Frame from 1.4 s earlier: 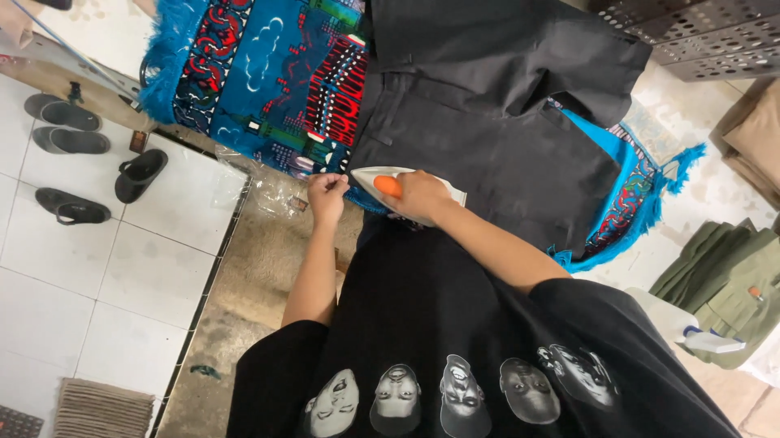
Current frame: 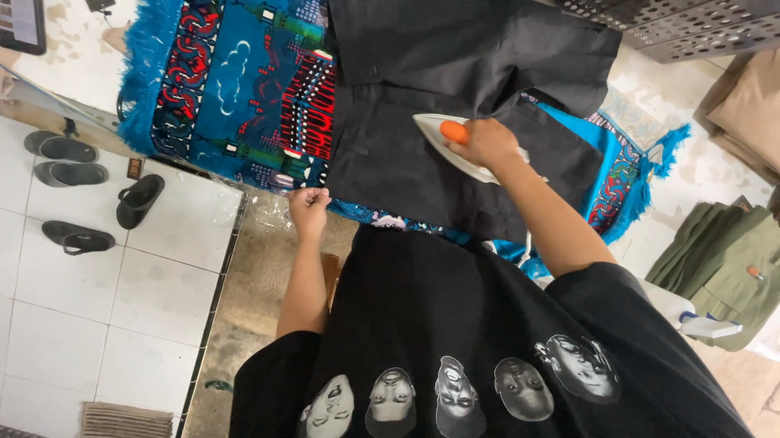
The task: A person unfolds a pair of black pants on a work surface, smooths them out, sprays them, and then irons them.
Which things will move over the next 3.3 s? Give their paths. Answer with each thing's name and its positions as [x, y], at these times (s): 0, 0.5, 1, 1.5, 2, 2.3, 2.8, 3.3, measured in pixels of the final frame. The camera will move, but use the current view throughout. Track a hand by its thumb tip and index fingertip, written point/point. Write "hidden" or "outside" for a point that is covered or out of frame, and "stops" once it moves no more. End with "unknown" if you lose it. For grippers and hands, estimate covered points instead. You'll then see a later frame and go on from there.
white iron with orange handle: [469, 146] [540, 186] [515, 175] [512, 165] [509, 189] [554, 190] [541, 154] [666, 192]
left hand: [326, 188]/[323, 189] [326, 187]/[323, 188] [317, 188]/[319, 190] [323, 180]/[316, 187] [342, 187]/[328, 187] [341, 187]/[329, 186] [340, 188]/[328, 186] [374, 165]/[358, 157]
right hand: [449, 148]/[468, 139] [517, 197]/[526, 184] [507, 188]/[505, 186] [503, 172]/[502, 174] [507, 194]/[504, 193] [553, 197]/[549, 186] [545, 153]/[549, 141] [663, 206]/[671, 209]

